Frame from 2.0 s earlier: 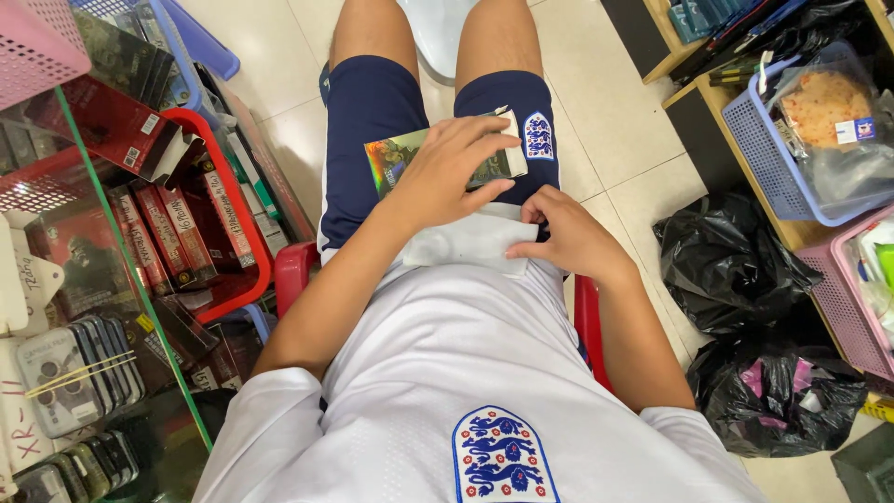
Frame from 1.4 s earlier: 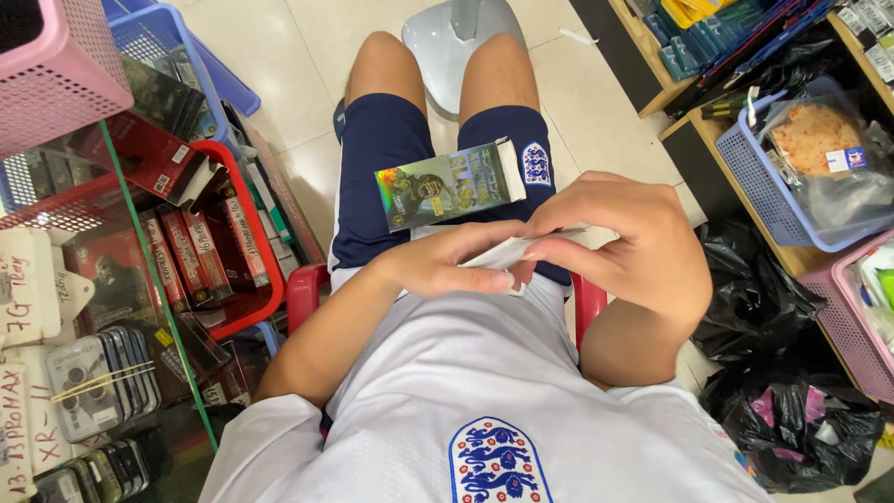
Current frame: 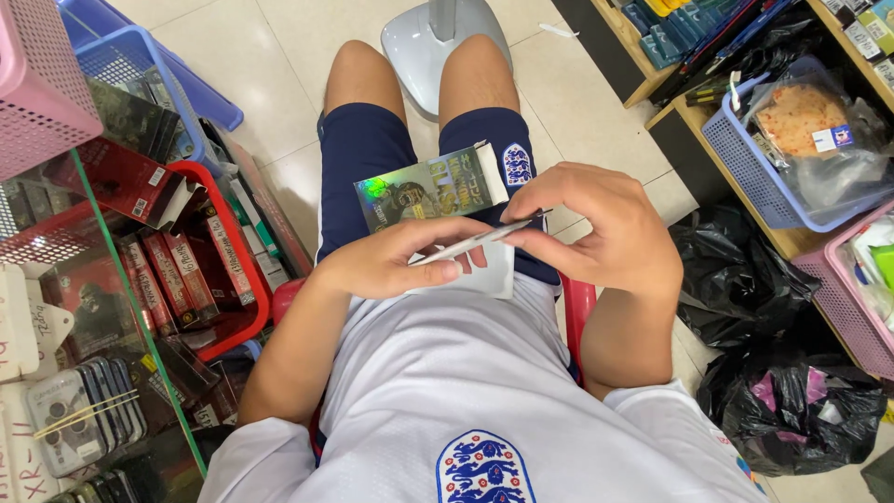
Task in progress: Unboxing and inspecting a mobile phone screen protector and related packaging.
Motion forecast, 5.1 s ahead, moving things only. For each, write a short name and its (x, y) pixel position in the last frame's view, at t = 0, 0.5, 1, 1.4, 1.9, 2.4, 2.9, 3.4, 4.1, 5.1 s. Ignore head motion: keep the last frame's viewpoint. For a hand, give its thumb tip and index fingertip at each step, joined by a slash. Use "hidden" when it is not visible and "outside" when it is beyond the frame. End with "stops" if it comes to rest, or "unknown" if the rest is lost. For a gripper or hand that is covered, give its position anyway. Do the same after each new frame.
white sleeve with printed logo: (468, 246) (471, 241) (478, 245) (499, 239) (419, 197) (452, 231) (400, 280) (413, 291) (417, 291) (419, 204)
black glass protector with white gorilla print: (510, 228) (519, 207) (525, 205) (563, 172) (639, 127) (488, 231) (377, 153) (396, 167) (409, 175) (464, 190)
left hand: (461, 273)/(494, 231) (464, 275)/(499, 251) (471, 265)/(517, 229) (482, 261)/(519, 251) (413, 196)/(463, 190) (436, 231)/(516, 231) (304, 155)/(421, 144) (337, 160)/(413, 143) (353, 163)/(421, 164) (438, 245)/(463, 180)
right hand: (512, 229)/(521, 209) (501, 224)/(500, 201) (502, 217)/(498, 187) (564, 143)/(567, 114) (763, 28)/outside (491, 164)/(503, 115) (429, 285)/(397, 233) (436, 325)/(370, 260) (453, 261)/(378, 207) (493, 187)/(499, 169)

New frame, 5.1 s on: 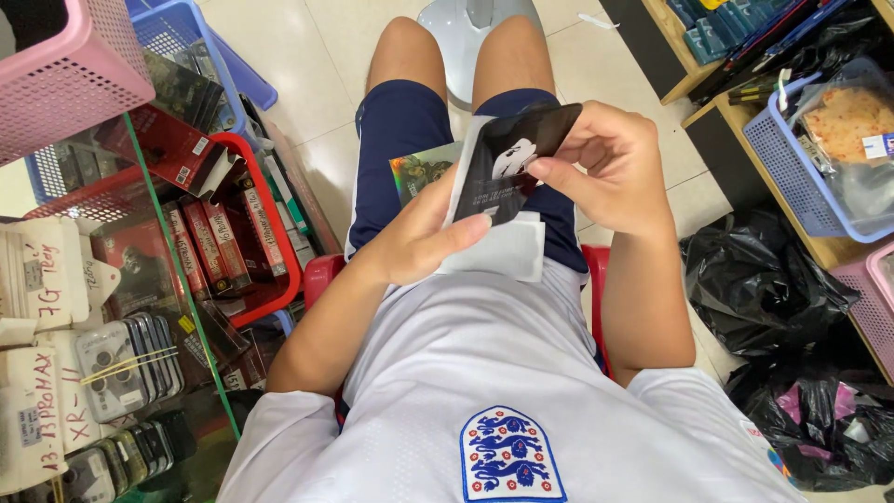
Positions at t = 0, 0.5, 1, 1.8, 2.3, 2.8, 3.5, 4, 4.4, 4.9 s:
white sleeve with printed logo: (465, 175) (474, 162) (413, 136) (450, 199) (511, 214) (499, 210) (498, 221) (486, 213) (471, 210) (450, 191)
black glass protector with white gorilla print: (510, 165) (639, 140) (473, 218) (548, 219) (714, 186) (657, 141) (644, 138) (588, 156) (478, 147) (431, 137)
left hand: (481, 216)/(510, 155) (475, 178)/(483, 171) (423, 146)/(420, 135) (439, 178)/(440, 164) (510, 222)/(494, 199) (484, 201)/(486, 174) (487, 207)/(490, 196) (480, 200)/(475, 184) (470, 196)/(466, 177) (453, 175)/(448, 159)
right hand: (538, 166)/(546, 147) (669, 118)/(667, 88) (496, 209)/(490, 194) (582, 194)/(572, 165) (765, 213)/(834, 190) (710, 171)/(766, 147) (693, 157)/(750, 123) (608, 168)/(723, 134) (515, 169)/(569, 81) (470, 108)/(463, 80)

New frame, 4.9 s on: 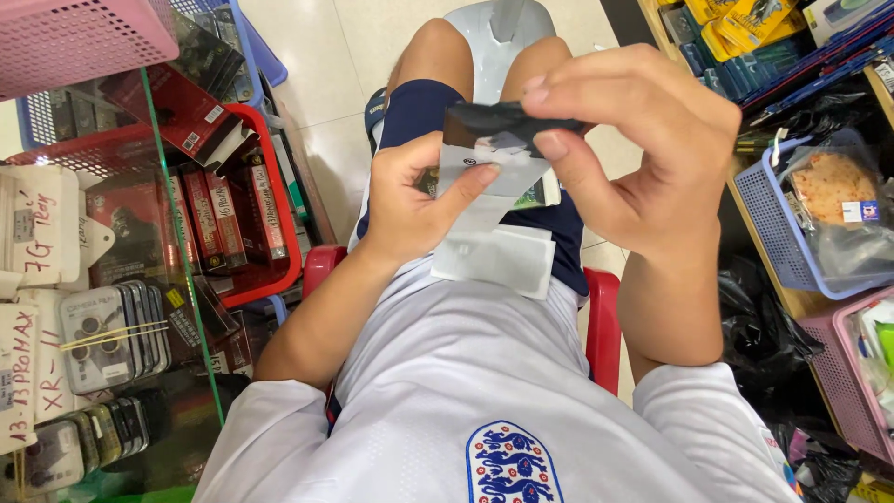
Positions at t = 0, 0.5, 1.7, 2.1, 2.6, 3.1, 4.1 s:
green holographic screen protector box: (531, 191) (531, 191) (531, 191) (512, 170) (551, 171) (546, 176) (575, 205)
white sleeve with printed logo: (486, 189) (485, 193) (538, 181) (666, 148) (661, 235) (634, 239) (565, 222)
left hand: (492, 173)/(490, 156) (485, 166)/(480, 147) (539, 184)/(538, 161) (543, 223)/(571, 144) (548, 216)/(563, 157) (542, 229)/(581, 152) (547, 254)/(584, 124)
right hand: (543, 106)/(550, 76) (511, 136)/(509, 116) (552, 194)/(566, 141) (682, 175)/(718, 159) (699, 275)/(757, 252) (665, 275)/(686, 260) (569, 292)/(568, 225)

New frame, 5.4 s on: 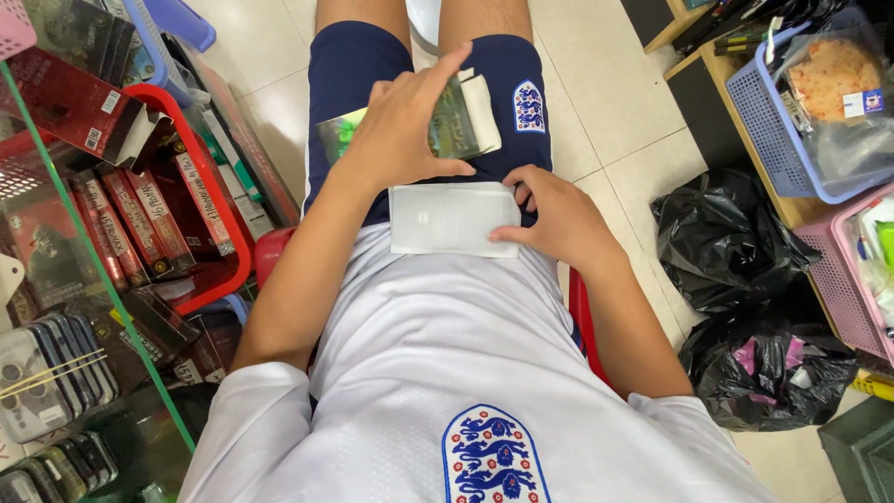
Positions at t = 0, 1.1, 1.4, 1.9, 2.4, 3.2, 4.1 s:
green holographic screen protector box: (411, 129) (447, 186) stops
plain white protector sleeve: (454, 219) (508, 273) (492, 250) (444, 142) (471, 151) (291, 72) (310, 86)
black glass protector with dark figure print: hidden (563, 259) (545, 241) (762, 128) (493, 227) (368, 152) (386, 142)
left hand: (462, 173)/(460, 42) (459, 302)/(546, 240) (456, 290)/(521, 220) (442, 204)/(478, 172) (442, 244)/(534, 205) (289, 135)/(402, 97) (322, 139)/(386, 112)
right hand: (492, 241)/(512, 187) (556, 333)/(627, 312) (559, 247)/(575, 234) outside (545, 135)/(545, 125) (412, 340)/(358, 278) (444, 274)/(365, 215)

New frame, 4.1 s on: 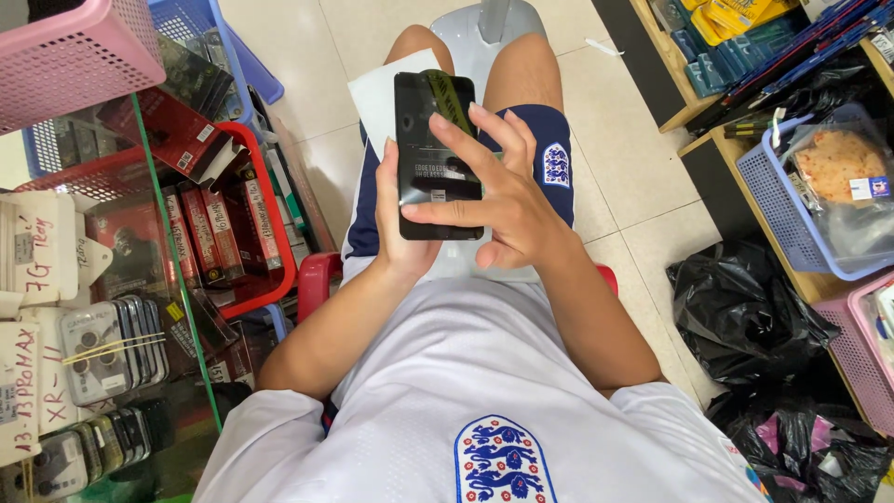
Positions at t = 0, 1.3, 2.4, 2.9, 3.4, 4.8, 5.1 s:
plain white protector sleeve: (380, 109) (479, 140) (470, 175) stops
black glass protector with dark figure print: (439, 154) (508, 220) (578, 207) (627, 165) (665, 154) (636, 145) (636, 140)
left hand: (384, 151)/(439, 134) (462, 194)/(531, 229) (470, 173)/(468, 160) (483, 191)/(472, 173) (483, 190)/(469, 168) (486, 189)/(472, 164) (475, 182)/(465, 159)
right hand: (480, 259)/(414, 211) (597, 232)/(498, 137) (592, 199)/(610, 152) (701, 175)/(793, 154) (738, 163)/(845, 146) (713, 153)/(791, 138) (707, 141)/(783, 133)

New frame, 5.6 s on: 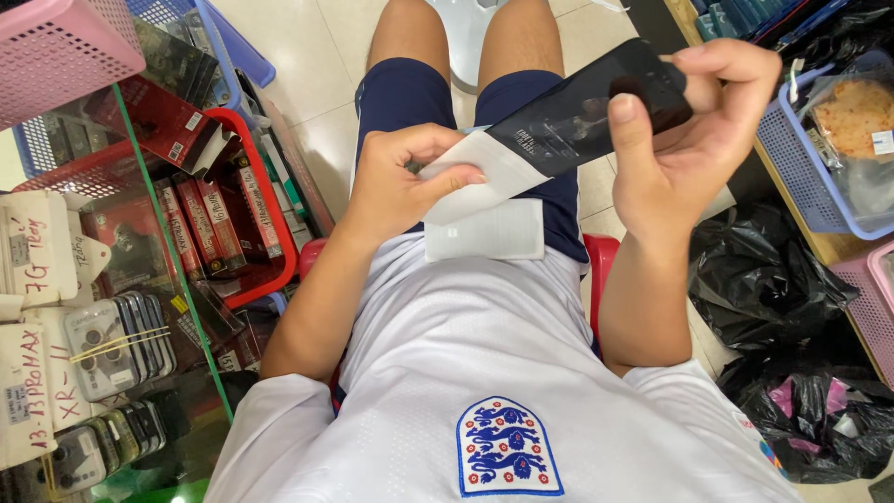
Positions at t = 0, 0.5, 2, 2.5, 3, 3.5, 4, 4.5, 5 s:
green holographic screen protector box: (479, 177) (479, 177) (460, 119) (435, 141) (456, 143) (449, 151) (462, 150) (466, 122) (458, 173)
plain white protector sleeve: (479, 176) (472, 171) (605, 143) (541, 166) (579, 159) (547, 163) (486, 156) hidden hidden
black glass protector with dark figure print: (587, 112) (547, 118) hidden (648, 204) (672, 172) (651, 168) hidden hidden hidden
plain white protector sleeve: (485, 232) (485, 232) (485, 232) (485, 232) (485, 232) (485, 232) (485, 232) (479, 223) (507, 211)
left hand: (478, 174)/(474, 155) (470, 164)/(464, 149) (481, 157)/(430, 99) (454, 175)/(409, 129) (467, 190)/(440, 115) (470, 198)/(436, 116) (490, 201)/(445, 118) (474, 189)/(474, 58) (516, 169)/(526, 117)
right hand: (621, 93)/(698, 71) (565, 125)/(614, 84) (653, 173)/(719, 158) (590, 181)/(647, 172) (625, 160)/(675, 160) (606, 161)/(650, 158) (539, 191)/(582, 102) (516, 246)/(516, 188) (544, 205)/(557, 178)

